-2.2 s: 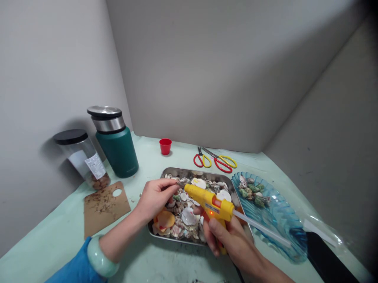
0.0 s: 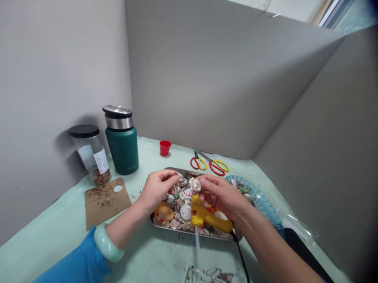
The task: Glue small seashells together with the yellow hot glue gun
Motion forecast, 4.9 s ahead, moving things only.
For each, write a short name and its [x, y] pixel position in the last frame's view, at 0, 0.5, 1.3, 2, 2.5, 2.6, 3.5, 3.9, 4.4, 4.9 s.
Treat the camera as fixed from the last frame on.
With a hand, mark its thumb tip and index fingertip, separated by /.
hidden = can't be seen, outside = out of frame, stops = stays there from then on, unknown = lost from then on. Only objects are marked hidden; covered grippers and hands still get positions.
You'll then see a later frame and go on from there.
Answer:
gray-green conical seashell: [196, 185] [198, 185] [192, 189] [191, 191] [191, 192] [192, 189] [194, 190] stops
tiny seashell: [179, 175] [185, 183] [188, 188] [188, 190] hidden hidden hidden hidden hidden hidden
left hand: [182, 177]/[181, 181] [188, 185]/[185, 191] [192, 192]/[188, 196] [192, 194]/[188, 198] [192, 194]/[188, 199] [194, 191]/[190, 198] [195, 185]/[191, 187] [194, 184]/[191, 187] [187, 184]/[192, 182] [187, 192]/[199, 186]
right hand: [199, 180]/[194, 184] [201, 191]/[197, 184] [201, 193]/[193, 188] [201, 196]/[191, 193] [202, 196]/[191, 194] [203, 194]/[193, 191] [197, 191]/[193, 185] [195, 193]/[192, 186] [199, 187]/[195, 186] [199, 188]/[195, 189]

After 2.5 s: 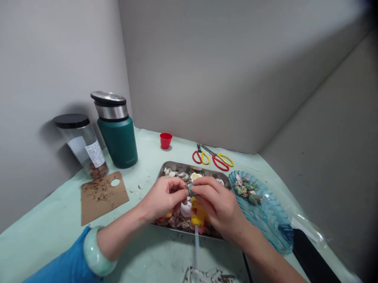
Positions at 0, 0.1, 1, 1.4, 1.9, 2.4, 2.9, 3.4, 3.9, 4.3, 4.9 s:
gray-green conical seashell: [191, 189] [193, 187] [195, 188] [194, 186] [197, 184] [198, 186] [197, 186] [199, 187] [201, 188] [198, 188] [227, 174]
left hand: [193, 192]/[188, 197] [194, 190]/[190, 197] [196, 183]/[191, 184] [195, 182]/[191, 185] [186, 182]/[193, 180] [187, 190]/[201, 184] [187, 189]/[200, 185] [187, 184]/[194, 185] [179, 179]/[182, 182] [185, 182]/[186, 187] [185, 182]/[184, 181]
right hand: [203, 195]/[190, 193] [205, 193]/[194, 190] [198, 190]/[194, 183] [195, 192]/[192, 183] [200, 185]/[196, 184] [200, 186]/[196, 186] [200, 187]/[197, 186] [197, 192]/[194, 183] [201, 189]/[195, 186] [199, 193]/[196, 187] [224, 177]/[221, 172]

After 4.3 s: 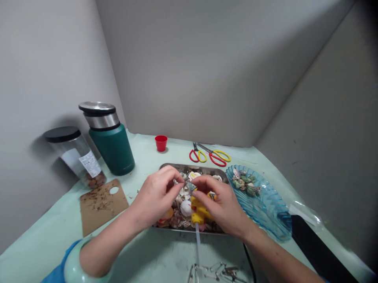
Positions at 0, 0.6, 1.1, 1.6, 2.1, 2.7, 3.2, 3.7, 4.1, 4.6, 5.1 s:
yellow hot glue gun: [199, 210] [199, 210] [199, 210] [199, 210] [199, 210] [202, 209] [202, 209] [202, 209] [202, 210] [201, 209] [227, 166]
gray-green conical seashell: [191, 187] [219, 170] [263, 178] [262, 191] [262, 191] [262, 191] [262, 191] [262, 191] [262, 191] [262, 191] hidden
left hand: [180, 183]/[182, 187] [182, 182]/[181, 181] [181, 183]/[179, 184] [181, 183]/[179, 185] [166, 166]/[167, 178] [162, 185]/[165, 187] [169, 177]/[175, 172] [174, 170]/[175, 174] [171, 168]/[175, 172] [175, 174]/[175, 174] [176, 186]/[176, 185]
right hand: [195, 191]/[191, 186] [219, 173]/[216, 169] [263, 175]/[268, 175] [263, 170]/[269, 174] [221, 209]/[224, 209] [218, 220]/[218, 212] [221, 224]/[218, 214] [217, 227]/[216, 211] [216, 222]/[214, 210] [216, 225]/[214, 211] [235, 182]/[225, 174]

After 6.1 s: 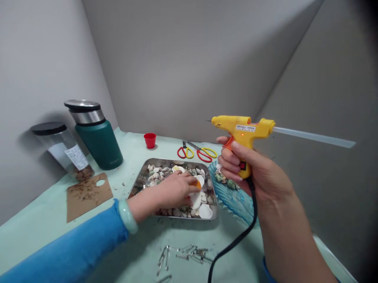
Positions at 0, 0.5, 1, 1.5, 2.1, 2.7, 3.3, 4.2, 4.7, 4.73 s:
yellow hot glue gun: [243, 132] [250, 133] [247, 133] [239, 133] [190, 178] [180, 188] stops
white scallop shell with pink spot: [158, 190] [146, 185] [146, 185] [146, 185] [146, 185] [146, 185] [146, 185] [163, 171] stops
right hand: [231, 144]/[223, 140] [235, 144]/[227, 141] [232, 145]/[224, 141] [225, 148]/[219, 143] [194, 189]/[197, 182] [178, 176]/[177, 169] [188, 168]/[188, 173] [179, 166]/[178, 170] stops

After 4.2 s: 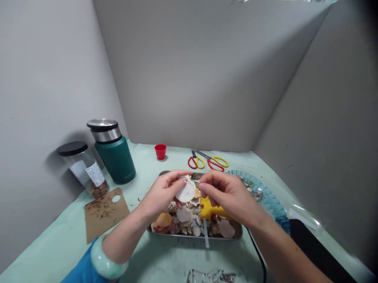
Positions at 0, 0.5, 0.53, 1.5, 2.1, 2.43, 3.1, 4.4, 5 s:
left hand: [189, 180]/[193, 175] [193, 183]/[193, 175] [193, 182]/[193, 176] [191, 178]/[191, 177] [191, 184]/[195, 181] [189, 186]/[193, 183] [188, 192]/[193, 187] [192, 184]/[193, 182] [191, 193]/[197, 189]

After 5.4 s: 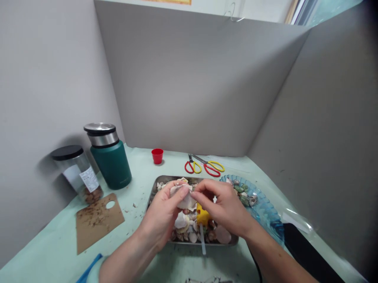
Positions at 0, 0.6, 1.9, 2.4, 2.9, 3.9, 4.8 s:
yellow hot glue gun: [203, 215] [205, 213] [213, 182] [205, 185] [202, 188] [206, 186] [206, 188]
white scallop shell with pink spot: [184, 197] [177, 192] [172, 181] [172, 182] [172, 185] [168, 181] [168, 182]
left hand: [189, 184]/[189, 187] [180, 178]/[180, 183] [170, 173]/[172, 173] [165, 171]/[170, 175] [166, 173]/[169, 180] [162, 173]/[163, 177] [161, 173]/[162, 178]
right hand: [194, 193]/[197, 200] [207, 209]/[210, 204] [201, 193]/[198, 194] [195, 197]/[196, 202] [193, 200]/[194, 209] [198, 200]/[209, 215] [200, 201]/[207, 211]

